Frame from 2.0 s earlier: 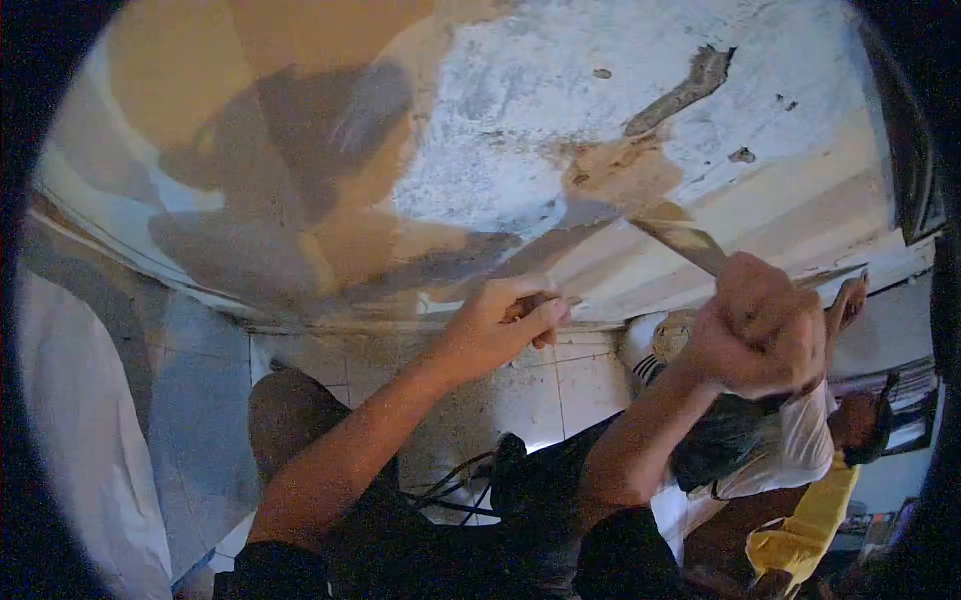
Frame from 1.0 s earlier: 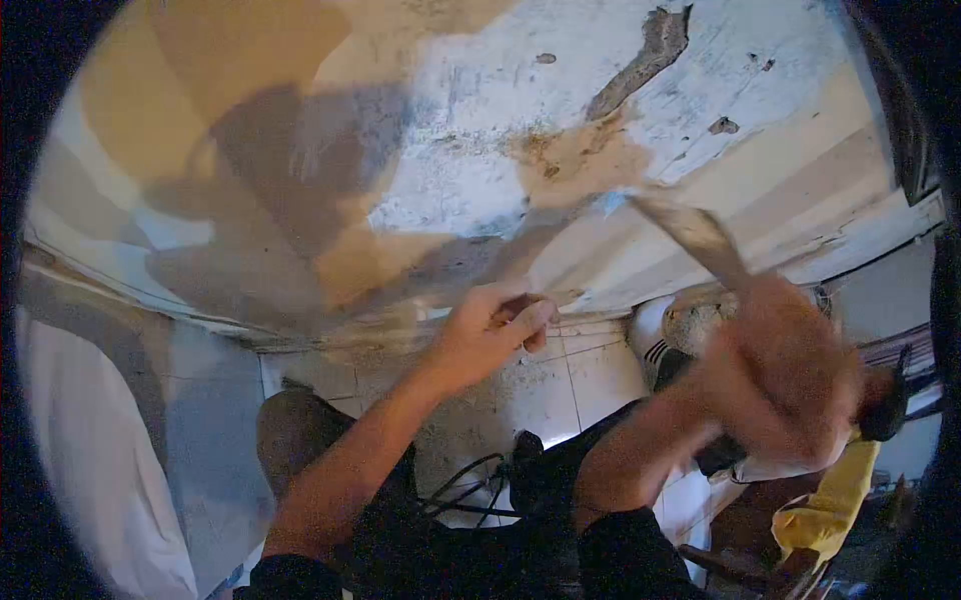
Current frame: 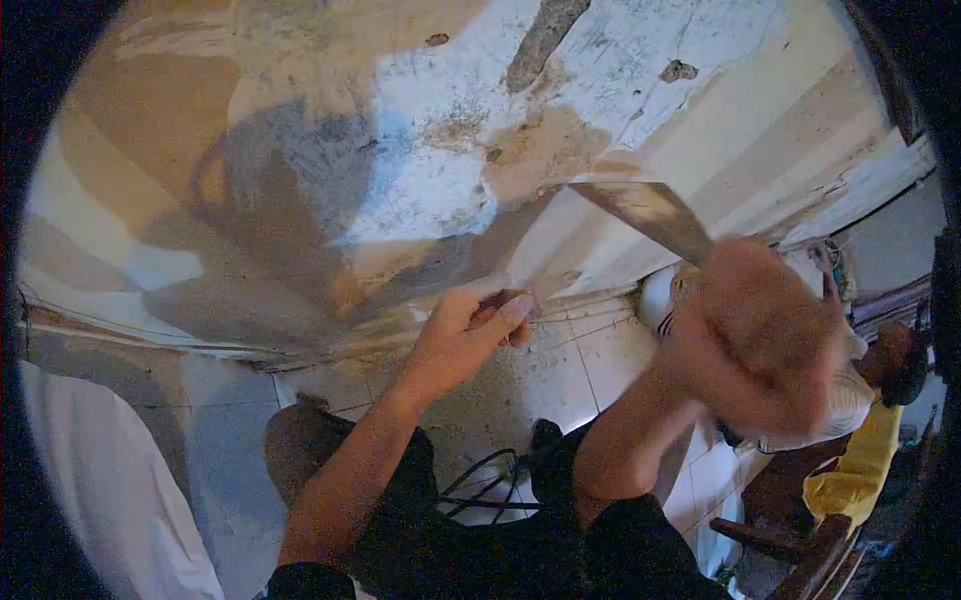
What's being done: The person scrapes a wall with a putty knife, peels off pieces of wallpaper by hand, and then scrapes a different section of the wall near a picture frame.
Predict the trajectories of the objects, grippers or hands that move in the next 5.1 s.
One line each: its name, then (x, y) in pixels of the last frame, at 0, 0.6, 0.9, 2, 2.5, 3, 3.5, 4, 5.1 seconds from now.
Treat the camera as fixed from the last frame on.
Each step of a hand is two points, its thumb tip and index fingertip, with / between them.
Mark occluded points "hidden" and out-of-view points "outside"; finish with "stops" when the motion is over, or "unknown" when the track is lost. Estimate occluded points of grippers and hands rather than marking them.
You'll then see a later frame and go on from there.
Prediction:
putty knife with wooden handle: (688, 240) (670, 232) (642, 229) (602, 230) (665, 228) (693, 241) (688, 231) (648, 232) (487, 373)
left hand: (525, 297)/(526, 318) (528, 296)/(530, 307) (523, 297)/(526, 309) (529, 293)/(532, 305) (537, 302)/(540, 312) (537, 306)/(538, 317) (540, 303)/(539, 315) (534, 303)/(535, 309) (477, 379)/(486, 363)
right hand: (760, 339)/(742, 339) (739, 250)/(696, 270) (756, 347)/(705, 349) (632, 235)/(627, 252) (747, 309)/(713, 306) (795, 353)/(750, 333) (745, 285)/(724, 284) (755, 299)/(703, 320) (501, 259)/(551, 191)

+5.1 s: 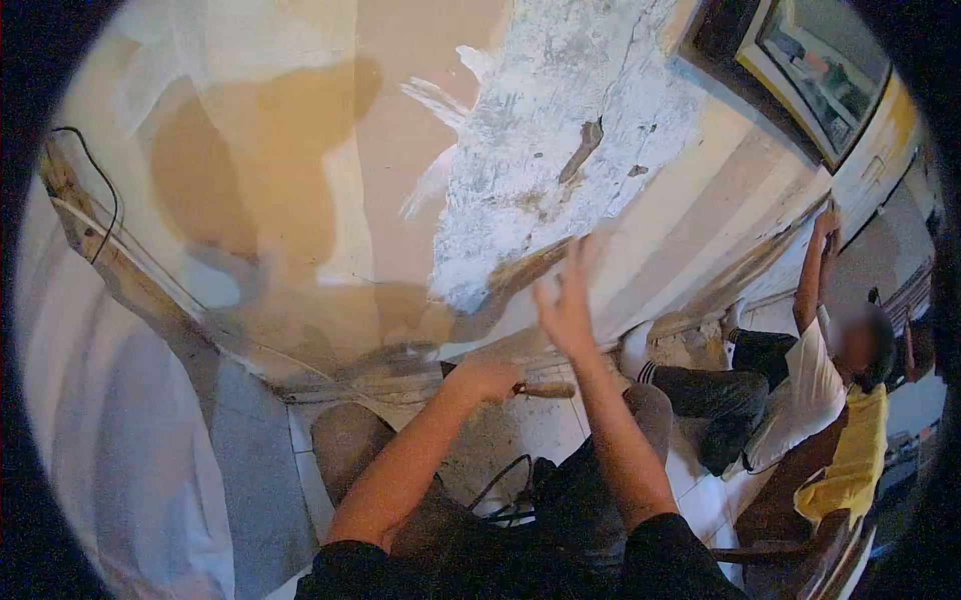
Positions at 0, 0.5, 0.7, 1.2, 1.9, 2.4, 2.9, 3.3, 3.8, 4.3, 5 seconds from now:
putty knife with wooden handle: (510, 387) (500, 393) (500, 393) (500, 394) (501, 394) (498, 394) (514, 321) (520, 293) (578, 243) (591, 254) (590, 272)
left hand: (503, 391)/(509, 380) (482, 402)/(487, 394) (483, 404)/(488, 395) (489, 397)/(489, 393) (498, 404)/(495, 397) (498, 401)/(494, 395) (524, 330)/(515, 327) (518, 262)/(519, 253) (579, 188)/(569, 205) (609, 218)/(596, 229) (612, 233)/(600, 252)
right hand: (536, 285)/(569, 243) (540, 301)/(570, 248) (525, 327)/(541, 268) (548, 314)/(555, 257) (538, 327)/(533, 286) (541, 325)/(533, 302) (587, 344)/(582, 329) (569, 350)/(564, 342) (559, 361)/(554, 352) (558, 362)/(555, 351) (561, 378)/(555, 366)

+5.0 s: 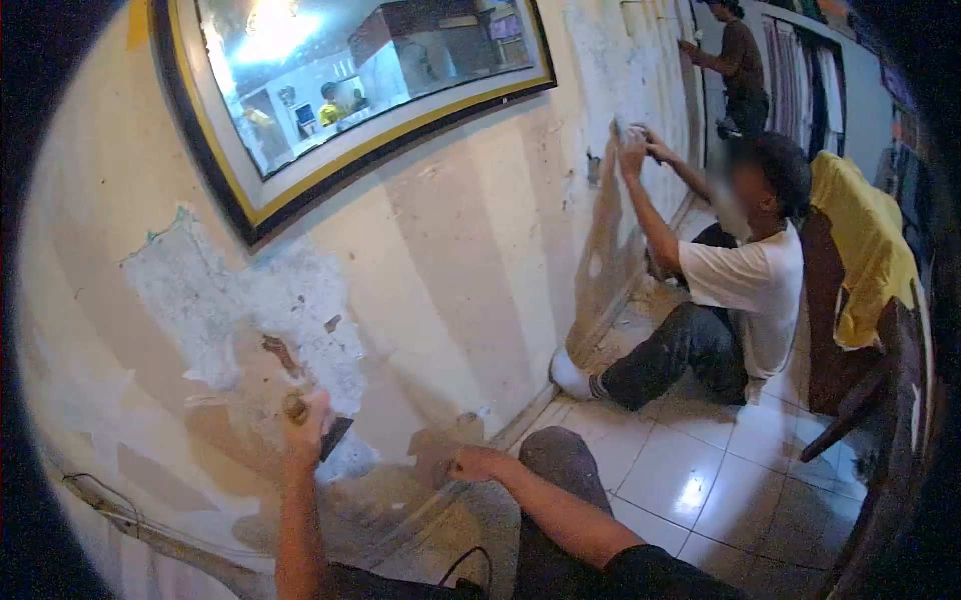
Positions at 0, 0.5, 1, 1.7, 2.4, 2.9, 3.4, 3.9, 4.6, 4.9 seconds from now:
putty knife with wooden handle: (323, 426) (328, 426) (339, 418) (344, 430) (349, 427) (359, 414) (350, 421) (357, 422) (368, 413) (356, 406)
left hand: (318, 390)/(320, 409) (308, 400)/(314, 416) (353, 399)/(358, 416) (362, 410)/(362, 423) (353, 413)/(355, 434) (368, 407)/(367, 424) (350, 411)/(356, 422) (370, 418)/(365, 427) (373, 392)/(373, 418) (364, 386)/(366, 402)
right hand: (449, 475)/(445, 466) (457, 476)/(453, 469) (463, 477)/(457, 469) (464, 476)/(461, 467) (460, 479)/(455, 469) stops

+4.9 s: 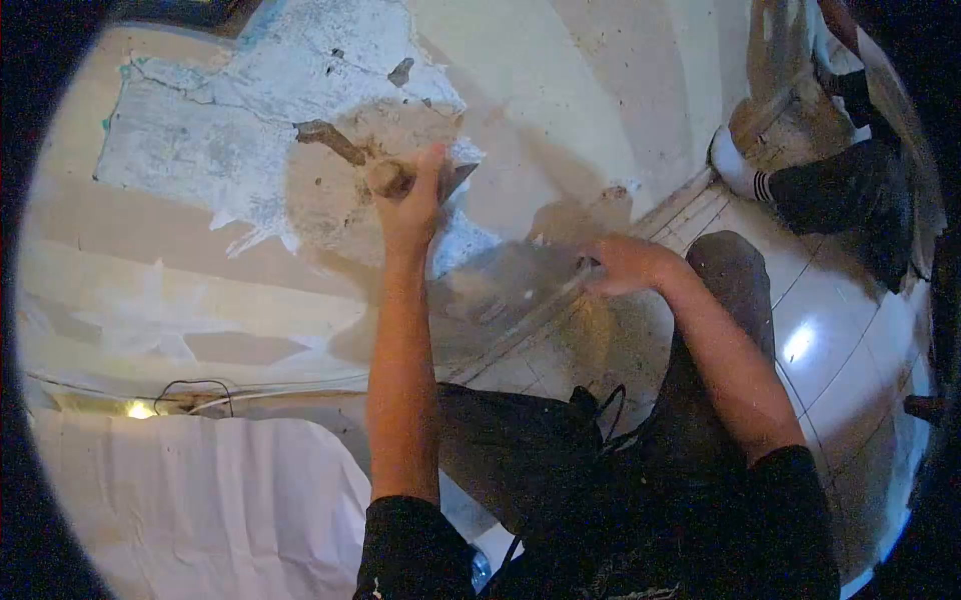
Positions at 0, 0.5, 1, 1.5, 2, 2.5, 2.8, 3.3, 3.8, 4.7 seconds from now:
putty knife with wooden handle: (420, 178) (434, 173) (452, 193) (416, 203) (432, 188) (411, 217) (427, 218) (414, 246) (413, 258) (416, 251)
left hand: (429, 145)/(437, 171) (441, 139)/(450, 155) (457, 165)/(467, 179) (420, 177)/(431, 191) (440, 163)/(449, 189) (420, 196)/(428, 213) (442, 200)/(443, 222) (432, 227)/(434, 241) (416, 246)/(421, 257) (401, 249)/(414, 261)
right hand: (582, 287)/(574, 262) (587, 291)/(580, 261) (663, 172)/(661, 155) (808, 241)/(807, 230) (622, 196)/(611, 181) (621, 224)/(621, 216) (615, 222)/(617, 216) (617, 218)/(616, 210) (613, 222)/(612, 213) (611, 226)/(611, 217)

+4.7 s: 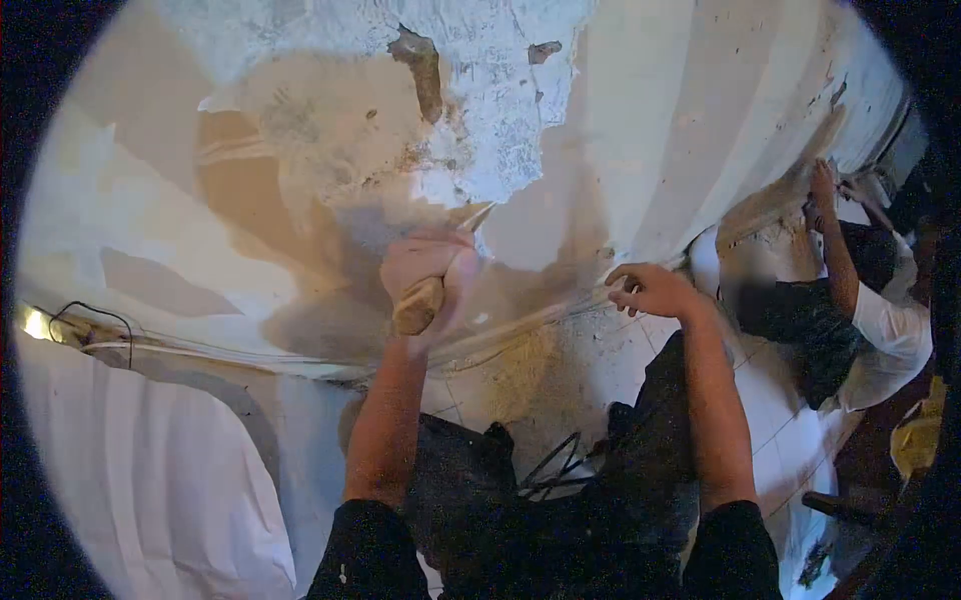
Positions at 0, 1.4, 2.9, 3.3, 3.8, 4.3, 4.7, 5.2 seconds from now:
putty knife with wooden handle: (446, 264) (520, 384) (575, 383) (590, 397) (593, 390) (565, 349) (525, 370) (335, 187)
left hand: (429, 254)/(437, 275) (557, 404)/(547, 394) (528, 297)/(551, 278) (496, 351)/(505, 334) (493, 372)/(493, 360) (477, 337)/(505, 321) (474, 336)/(489, 322) (225, 142)/(276, 116)
right hand: (613, 297)/(612, 286) (604, 319)/(605, 306) (576, 395)/(595, 385) (574, 413)/(587, 397) (588, 389)/(600, 380) (598, 384)/(604, 370) (544, 423)/(544, 409) (381, 263)/(384, 228)

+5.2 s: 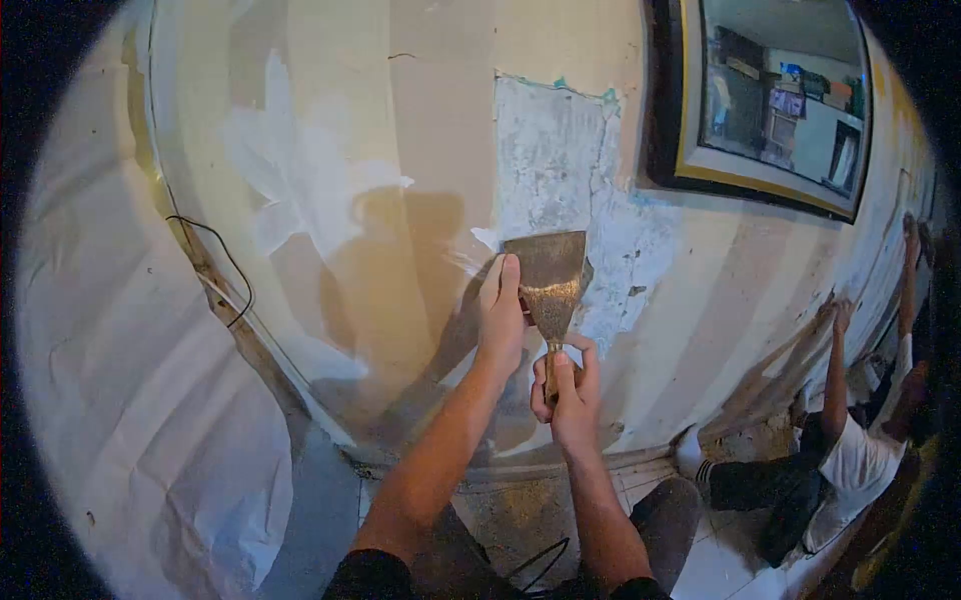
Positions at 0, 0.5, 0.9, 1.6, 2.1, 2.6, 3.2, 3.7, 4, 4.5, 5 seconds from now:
putty knife with wooden handle: (551, 312) (544, 286) (538, 269) (540, 285) (543, 266) (541, 276) (546, 262) (543, 265) (543, 251) (541, 271) (547, 248)
left hand: (507, 256)/(526, 259) (506, 245)/(522, 265) (502, 228)/(519, 252) (504, 238)/(522, 259) (505, 226)/(524, 246) (506, 230)/(528, 250) (508, 215)/(532, 238) (507, 214)/(527, 236) (510, 200)/(521, 220) (510, 218)/(533, 247) (511, 189)/(534, 223)
right hand: (561, 353)/(560, 340) (552, 328)/(553, 325) (542, 316)/(544, 312) (543, 328)/(545, 325) (551, 308)/(551, 307) (548, 319)/(549, 317) (552, 307)/(550, 305) (549, 308)/(544, 309) (543, 294)/(541, 295) (546, 315)/(545, 317) (552, 288)/(549, 289)

